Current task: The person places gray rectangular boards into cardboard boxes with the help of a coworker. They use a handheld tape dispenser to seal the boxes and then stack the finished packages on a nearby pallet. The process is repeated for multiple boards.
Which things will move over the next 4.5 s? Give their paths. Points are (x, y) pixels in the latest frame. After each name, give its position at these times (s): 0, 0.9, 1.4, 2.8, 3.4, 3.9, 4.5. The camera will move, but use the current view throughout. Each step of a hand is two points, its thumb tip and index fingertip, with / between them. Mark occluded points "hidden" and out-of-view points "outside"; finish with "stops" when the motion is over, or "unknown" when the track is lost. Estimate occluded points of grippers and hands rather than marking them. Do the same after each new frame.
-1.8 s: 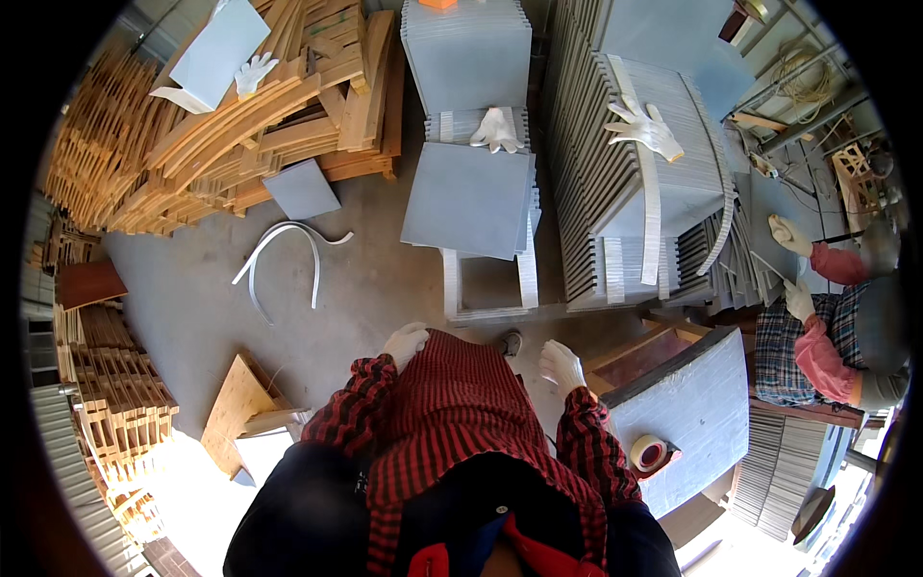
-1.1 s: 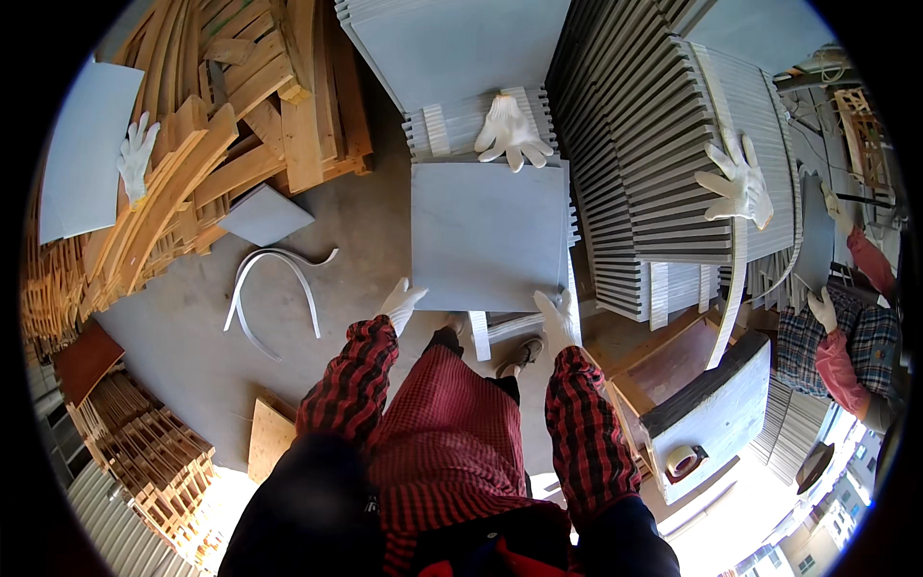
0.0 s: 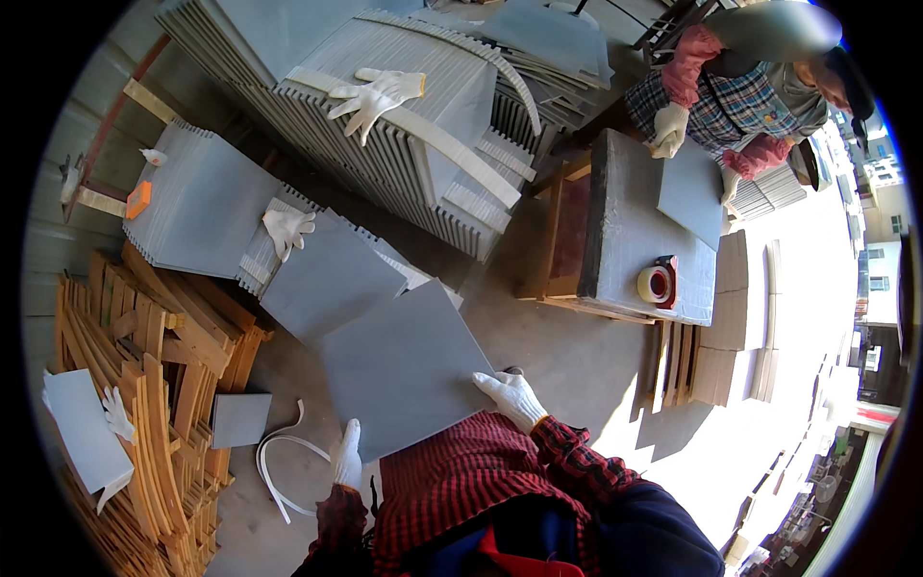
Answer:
gray square board: (405, 369) (681, 358) (708, 344) (746, 305) (739, 294) (741, 302) (736, 305)
left hand: (351, 420)/(356, 419) (642, 350)/(625, 350) (672, 326)/(653, 329) (739, 286)/(724, 280) (750, 273)/(733, 276) (749, 284)/(730, 284) (752, 291)/(733, 289)
right hand: (477, 377)/(479, 385) (693, 424)/(675, 434) (720, 405)/(704, 410) (757, 326)/(748, 328) (731, 305)/(730, 299) (724, 305)/(725, 307) (711, 304)/(711, 303)

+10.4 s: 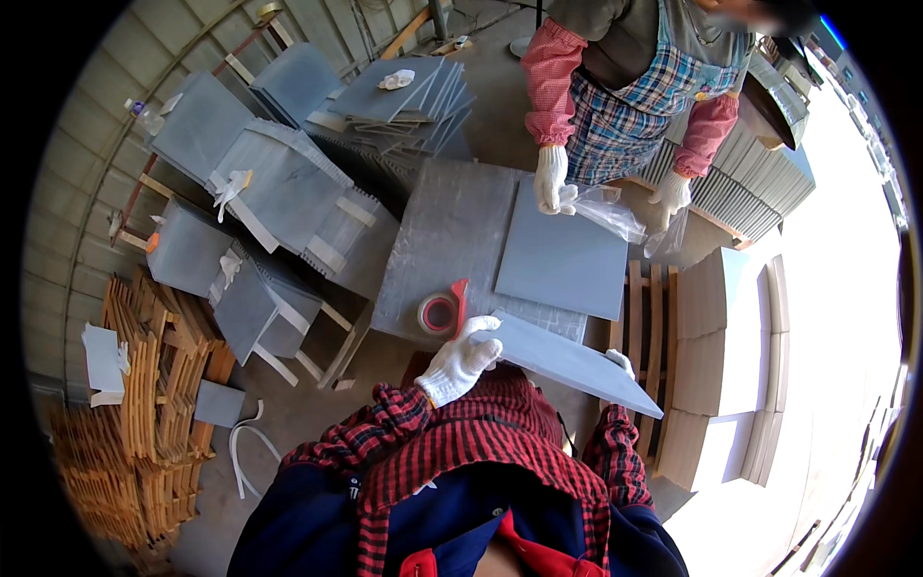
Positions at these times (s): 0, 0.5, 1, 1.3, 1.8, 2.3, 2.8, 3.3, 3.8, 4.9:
gray square board: (571, 364) (573, 364) (572, 365) (572, 364) (572, 367) (573, 366) (574, 365) (578, 368) (567, 366) (571, 277)
left hand: (497, 344)/(493, 324) (499, 346)/(492, 322) (494, 345)/(495, 329) (495, 346)/(493, 326) (500, 353)/(495, 329) (500, 354)/(487, 323) (504, 354)/(494, 324) (511, 358)/(504, 325) (513, 371)/(503, 329) (530, 240)/(510, 247)
right hand: (616, 358)/(609, 352) (618, 357)/(611, 350) (617, 358)/(610, 352) (616, 357)/(612, 350) (619, 359)/(612, 352) (622, 354)/(610, 355) (620, 358)/(612, 354) (626, 357)/(611, 356) (622, 358)/(607, 356) (620, 331)/(616, 329)

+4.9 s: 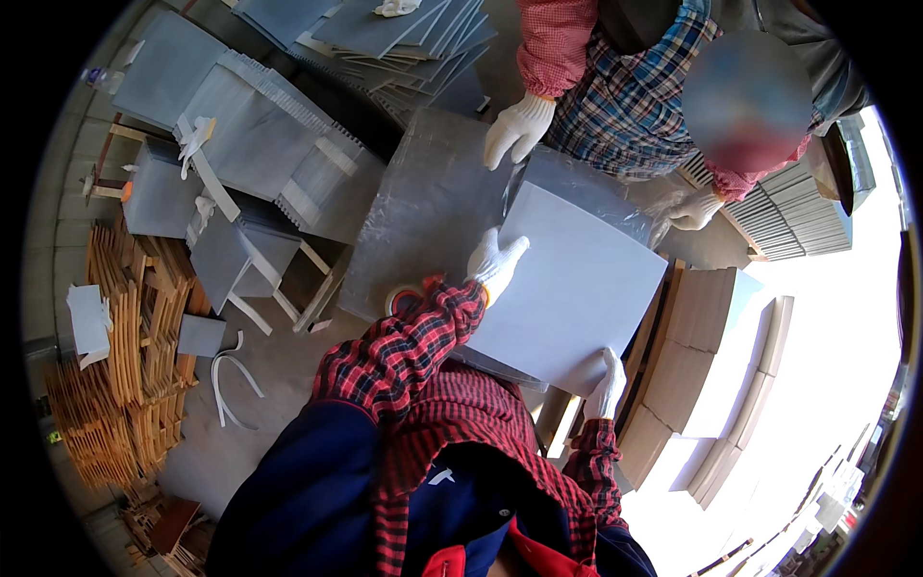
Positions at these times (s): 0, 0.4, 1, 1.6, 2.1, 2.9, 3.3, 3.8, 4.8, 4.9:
gray square board: (565, 287) (565, 259) (572, 250) (575, 244) (532, 253) (532, 253) (532, 253) (532, 253) hidden hidden
loose white work glove: (195, 140) (195, 140) (195, 140) (195, 140) (195, 140) (195, 140) (196, 145) (193, 142) (189, 190) (169, 225)
left hand: (527, 240)/(503, 234) (532, 217)/(506, 204) (523, 254)/(494, 235) (529, 262)/(505, 250) (393, 344)/(404, 317) (238, 388)/(250, 376) (187, 346)/(196, 340) (142, 263)/(145, 254) (133, 207)/(142, 190) (134, 206)/(142, 190)
right hand: (604, 356)/(601, 349) (628, 305)/(610, 313) (619, 299)/(620, 313) (620, 295)/(619, 304) (545, 269)/(573, 254) (256, 247)/(267, 223) (206, 154)/(211, 124) (197, 137)/(212, 131) (190, 184)/(205, 176) (175, 216)/(188, 209)

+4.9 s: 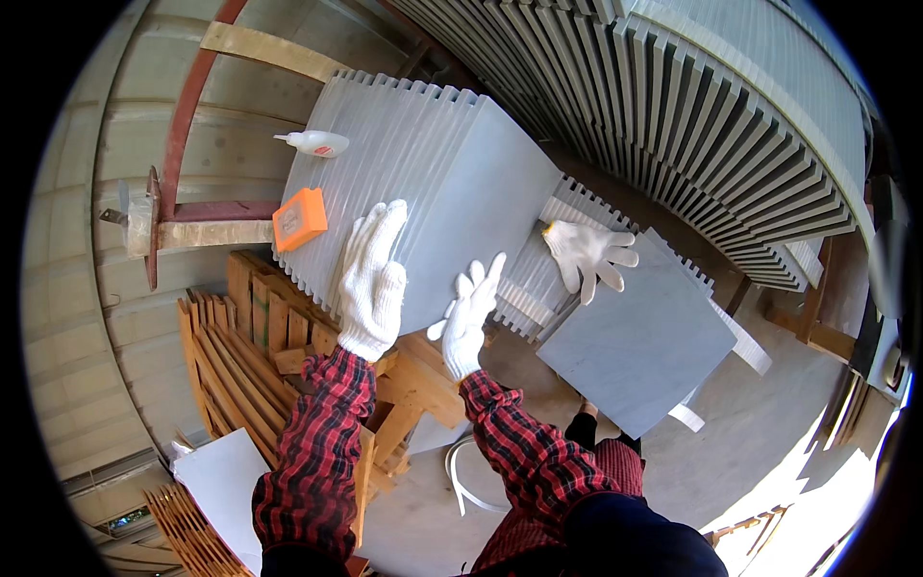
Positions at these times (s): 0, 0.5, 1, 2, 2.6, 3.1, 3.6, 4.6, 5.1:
gray square board: (473, 216) (473, 216) (473, 216) (473, 216) (475, 240) (553, 277) (550, 327) (777, 530) (831, 512)
loose white work glove: (472, 293) (564, 172) (471, 295) outside outside stops
left hand: (398, 265)/(399, 205) (411, 254)/(414, 201) (399, 250)/(404, 208) (418, 228)/(422, 191) (428, 244)/(428, 204) (429, 239)/(431, 201) (425, 232)/(429, 199) (811, 499)/(797, 478) unknown
right hand: (481, 268)/(508, 249) (561, 146)/(589, 132) (462, 282)/(486, 270) (763, 9)/outside (496, 197)/(446, 160) (577, 256)/(569, 244) (608, 323)/(608, 313) outside/(769, 559) (811, 564)/(804, 552)

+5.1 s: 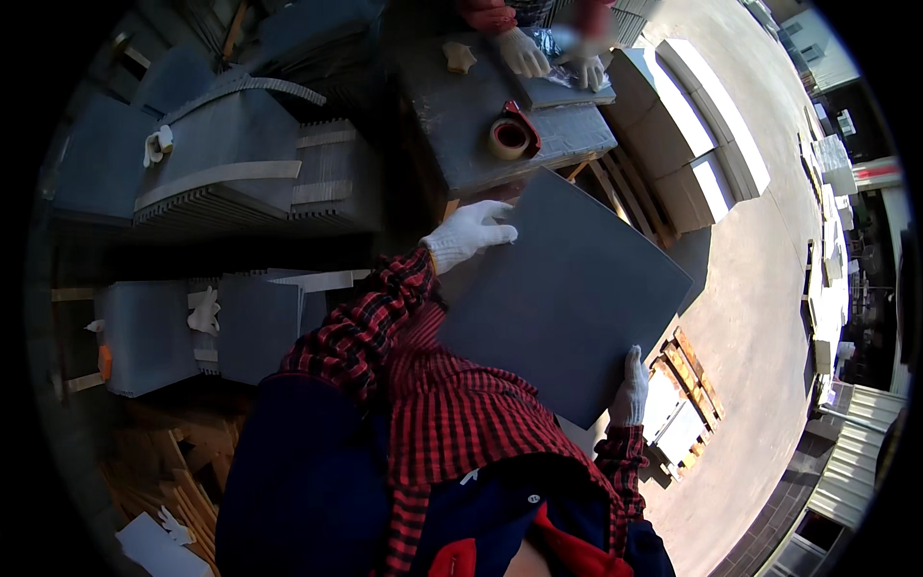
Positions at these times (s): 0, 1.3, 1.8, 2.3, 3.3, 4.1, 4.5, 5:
gray square board: (567, 296) (624, 167) (622, 124) (650, 104) (614, 176) (649, 110) (615, 93) (573, 72)
left hand: (516, 229)/(514, 211) (584, 125)/(573, 115) (564, 52)/(559, 67) (581, 7)/(586, 19) (621, 73)/(616, 86) (574, 33)/(595, 51) (536, 61)/(530, 63) (532, 63)/(529, 76)
right hand: (637, 351)/(615, 352) (681, 191)/(663, 198) (691, 154)/(667, 163) (670, 139)/(675, 133) (679, 216)/(652, 222) (712, 133)/(699, 115) (670, 88)/(652, 81) (623, 64)/(612, 68)

